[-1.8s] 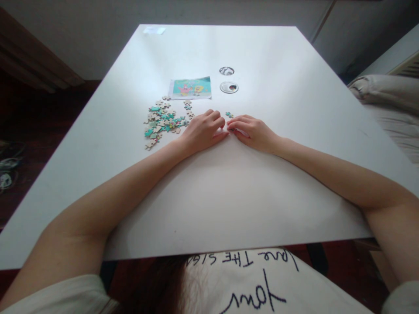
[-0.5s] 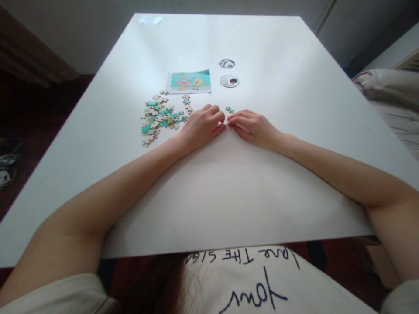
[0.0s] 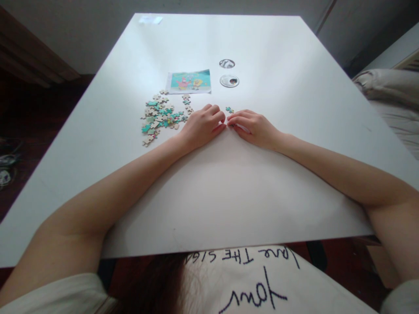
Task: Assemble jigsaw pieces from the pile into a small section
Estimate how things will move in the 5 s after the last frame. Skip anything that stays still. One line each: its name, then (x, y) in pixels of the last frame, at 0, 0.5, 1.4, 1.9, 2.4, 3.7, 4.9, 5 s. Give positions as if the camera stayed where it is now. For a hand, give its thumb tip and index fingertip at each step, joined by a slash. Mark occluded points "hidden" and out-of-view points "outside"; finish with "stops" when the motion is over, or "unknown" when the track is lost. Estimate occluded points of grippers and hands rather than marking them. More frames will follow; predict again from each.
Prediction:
right hand: (234, 128)/(227, 129) (234, 128)/(227, 128) (234, 128)/(227, 129) (244, 128)/(232, 131) (241, 129)/(232, 131) (238, 129)/(231, 131) stops

